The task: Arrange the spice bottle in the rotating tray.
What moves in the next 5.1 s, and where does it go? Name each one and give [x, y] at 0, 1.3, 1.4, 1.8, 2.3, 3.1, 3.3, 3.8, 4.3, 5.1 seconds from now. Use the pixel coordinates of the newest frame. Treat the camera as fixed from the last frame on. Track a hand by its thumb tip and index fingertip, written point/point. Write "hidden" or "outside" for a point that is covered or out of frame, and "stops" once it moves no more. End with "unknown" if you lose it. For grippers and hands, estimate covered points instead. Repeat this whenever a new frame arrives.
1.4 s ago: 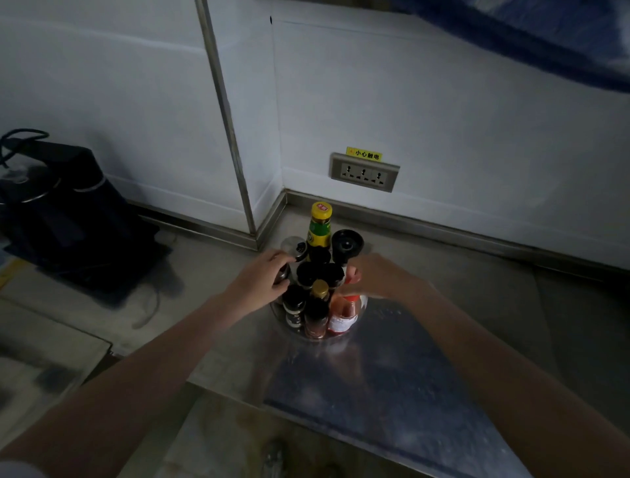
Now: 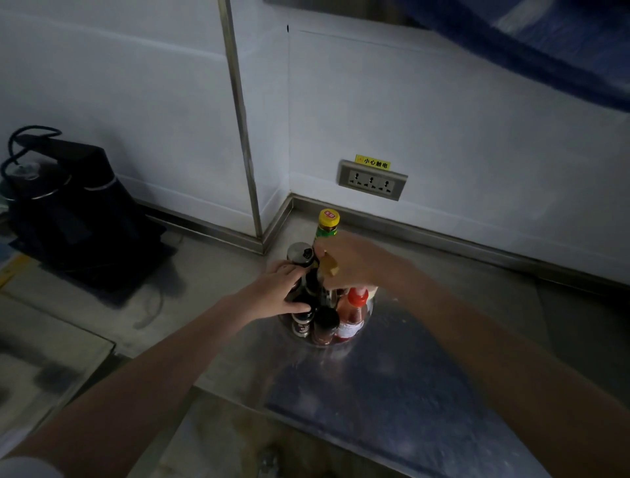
red-capped squeeze bottle: [351, 312] [354, 314] [354, 313] [349, 313] [368, 301] [355, 252] stops
white shaker with cream lid: [370, 294] [370, 294] [370, 294] [364, 298] [399, 274] [371, 316] [363, 318] [387, 312] [373, 320] [386, 313]
small gold-capped green bottle: [327, 276] [441, 295] [433, 301] [443, 358] stops
black-capped red spice jar: [324, 326] [324, 326] [324, 326] [324, 326] [324, 326] [324, 326] [337, 326] [371, 307] [389, 283] [389, 283]
black-capped spice jar: [301, 318] [301, 318] [301, 318] [301, 318] [301, 318] [301, 318] [301, 318] [301, 318] [301, 318] [352, 313]
left hand: [310, 306]/[310, 267] [356, 310]/[360, 289] [357, 312]/[359, 290] [351, 313]/[352, 294] [367, 297]/[373, 276] [333, 292]/[328, 289] [333, 334]/[329, 305] [344, 326]/[355, 296] [342, 295]/[346, 286] [350, 314]/[355, 288]
right hand: [325, 280]/[320, 260] [389, 288]/[404, 278] [384, 289]/[396, 281] [360, 303]/[361, 275] [396, 281]/[398, 256] [372, 325]/[364, 291] [363, 325]/[358, 292] [386, 319]/[381, 292] [376, 328]/[371, 300] [386, 321]/[376, 291]

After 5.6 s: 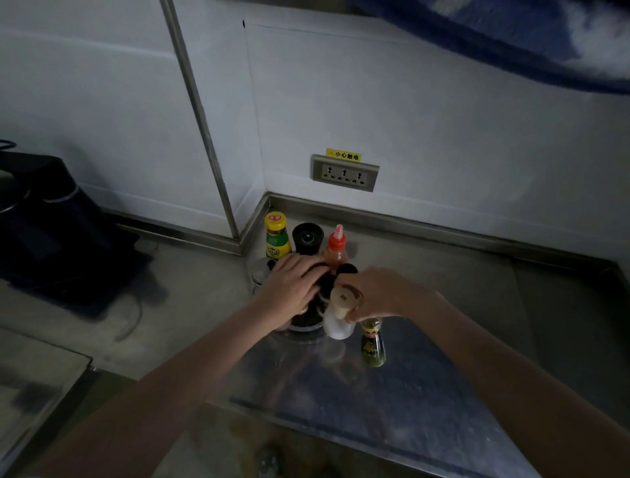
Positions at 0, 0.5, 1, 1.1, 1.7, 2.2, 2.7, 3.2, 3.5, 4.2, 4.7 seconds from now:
yellow-capped dark sauce bottle: [278, 241] [278, 241] [278, 241] [278, 241] [278, 241] [278, 241] [278, 241] [278, 241] [278, 241] [250, 240] [241, 182]
white shaker with cream lid: [342, 311] [315, 317] [321, 313] [325, 312] [313, 320] [312, 322] [296, 312] stops
small gold-capped green bottle: [372, 343] [372, 343] [353, 311] [350, 302] [335, 312] [332, 316] [330, 319] [307, 297] stops
glass shaker with steel lid: [263, 274] [263, 274] [263, 274] [263, 274] [263, 274] [263, 274] [263, 274] [263, 274] [263, 274] [234, 266] [237, 260]
glass shaker with steel lid: [274, 299] [279, 317] hidden hidden hidden hidden hidden [268, 296] stops
left hand: [318, 293]/[323, 273] [287, 312]/[285, 297] [314, 323]/[309, 287] [331, 329]/[323, 289] [308, 327]/[317, 297] [312, 334]/[319, 301] [316, 316]/[312, 276] [251, 279]/[254, 264] [272, 267]/[259, 237] [267, 297]/[267, 249] [265, 286]/[263, 253]
right hand: [345, 318]/[338, 291] [322, 310]/[319, 292] [344, 293]/[359, 282] [347, 289]/[362, 283] [340, 298]/[337, 292] [333, 298]/[330, 283] [331, 295]/[327, 292] [324, 257]/[325, 255] [281, 255]/[290, 225] [257, 247]/[269, 233] [260, 180]/[274, 175]

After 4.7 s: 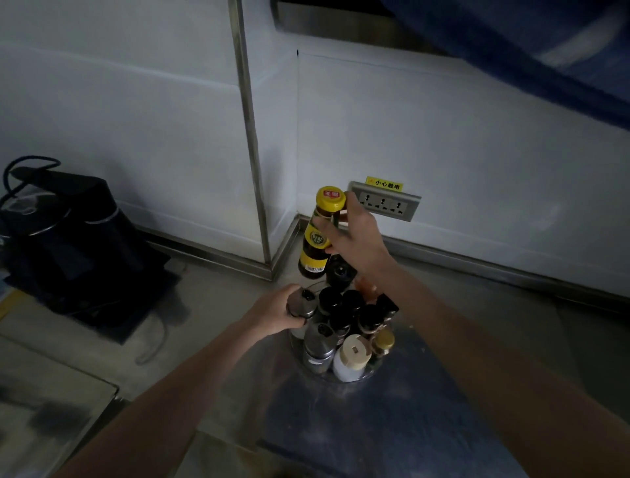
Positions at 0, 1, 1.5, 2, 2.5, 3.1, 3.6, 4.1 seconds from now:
yellow-capped dark sauce bottle: [320, 234] [336, 229] [345, 224] [353, 235] stops
glass shaker with steel lid: [301, 310] [306, 280] [317, 278] [327, 281] [333, 275] [322, 281] [316, 287] [316, 286]
left hand: [304, 322]/[301, 284] [307, 292]/[303, 264] [319, 290]/[319, 263] [331, 289]/[336, 255] [331, 287]/[334, 257] [325, 273]/[318, 263] [321, 272]/[320, 264] [326, 287]/[329, 269]
right hand: [315, 217]/[329, 211] [333, 214]/[347, 203] [342, 209]/[356, 198] [352, 220]/[365, 206] [357, 218]/[369, 204] [356, 216]/[370, 207] [348, 218]/[363, 207] [352, 219]/[365, 206]

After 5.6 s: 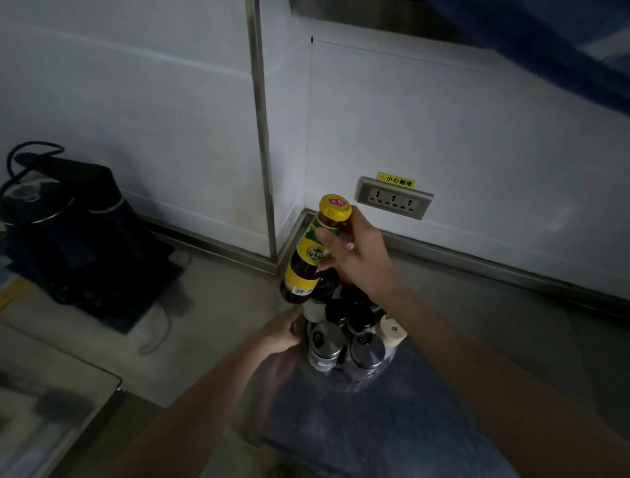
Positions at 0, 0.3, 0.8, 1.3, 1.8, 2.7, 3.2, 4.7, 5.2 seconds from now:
yellow-capped dark sauce bottle: [314, 251] [308, 287] [313, 322] [313, 321] [314, 321] [309, 316] stops
red-capped squeeze bottle: [349, 271] [349, 271] [349, 271] [349, 271] [349, 271] [349, 271] [349, 271] [349, 271] [347, 256]
black-topped salt grinder: [322, 293] [322, 293] [322, 293] [322, 293] [322, 293] [322, 293] [322, 293] [351, 206] [393, 226]
left hand: [294, 340]/[305, 318] [299, 349]/[299, 329] [298, 350]/[304, 329] [299, 344]/[305, 329] [303, 345]/[305, 331] [322, 343]/[309, 319] [315, 342]/[312, 305] [304, 268]/[303, 245] [346, 263]/[347, 246]
right hand: [319, 229]/[325, 219] [302, 270]/[314, 252] [307, 316]/[306, 279] [308, 319]/[304, 289] [300, 318]/[303, 278] [293, 305]/[311, 280] [372, 246]/[369, 245] [347, 225]/[346, 189] [386, 248]/[385, 213]

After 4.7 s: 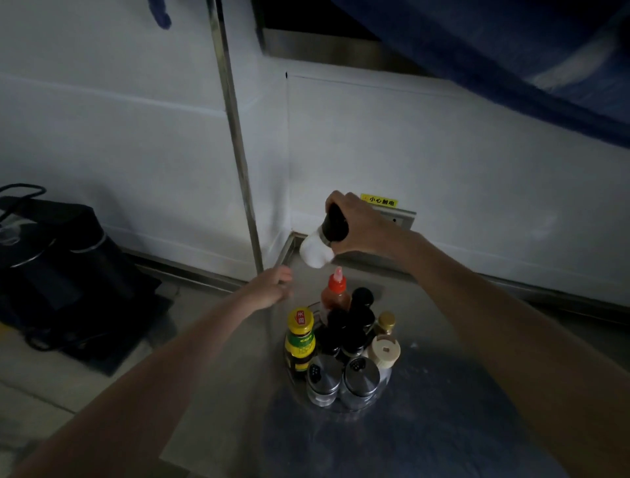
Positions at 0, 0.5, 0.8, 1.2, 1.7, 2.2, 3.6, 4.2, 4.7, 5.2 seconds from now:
red-capped squeeze bottle: [336, 295] [332, 280] [312, 299] [306, 304] [306, 306] [308, 302] [385, 313] stops
black-topped salt grinder: [325, 238] [370, 254] [340, 261] [333, 281] [327, 297] [331, 293] [378, 316] [398, 358] [389, 361] [386, 366]
left hand: [292, 295]/[291, 270] [333, 287]/[334, 269] [317, 311]/[314, 297] [313, 310]/[312, 304] [313, 310]/[318, 300] [322, 303]/[323, 294] [260, 303]/[259, 310] [370, 366]/[366, 325] [371, 375]/[360, 343] [352, 415]/[353, 379]
right hand: [331, 250]/[327, 214] [372, 269]/[369, 235] [344, 270]/[339, 238] [336, 293]/[329, 265] [330, 308]/[319, 278] [327, 305]/[323, 271] [347, 307]/[372, 299] [377, 365]/[381, 326] [368, 367]/[379, 318] [375, 376]/[372, 327]

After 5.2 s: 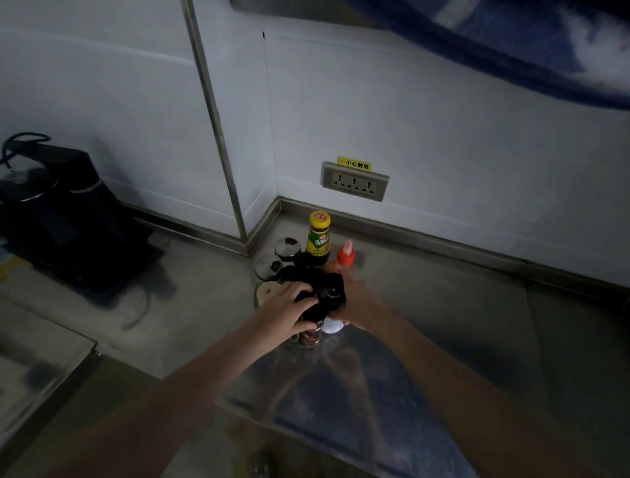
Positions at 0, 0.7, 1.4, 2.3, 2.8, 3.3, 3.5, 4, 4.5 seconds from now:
yellow-capped dark sauce bottle: [318, 241] [318, 241] [318, 241] [318, 241] [318, 241] [318, 241] [279, 249] [287, 244] [286, 242]
black-topped salt grinder: [333, 300] [336, 300] [335, 267] stops
white shaker with cream lid: [267, 298] [267, 298] [259, 312] [270, 312] [301, 320] stops
glass shaker with steel lid: [287, 251] [287, 251] [287, 251] [287, 251] [287, 251] [287, 251] [260, 281] stops
glass shaker with steel lid: [268, 270] [268, 270] [268, 270] [268, 270] [267, 310] [278, 310] stops
left hand: [303, 343]/[307, 313] [290, 286]/[292, 257] [275, 326]/[279, 301] [273, 315]/[274, 285] [284, 328]/[283, 305] [255, 268]/[259, 243] [261, 276]/[268, 243] [261, 271]/[276, 244] [261, 264]/[271, 288]
right hand: [327, 313]/[331, 273] [333, 299]/[334, 276] [306, 321]/[305, 298] [319, 318]/[307, 287] [337, 336]/[325, 320] [298, 240]/[286, 209] [278, 245]/[259, 221] [287, 239]/[272, 225] [369, 267]/[368, 279]

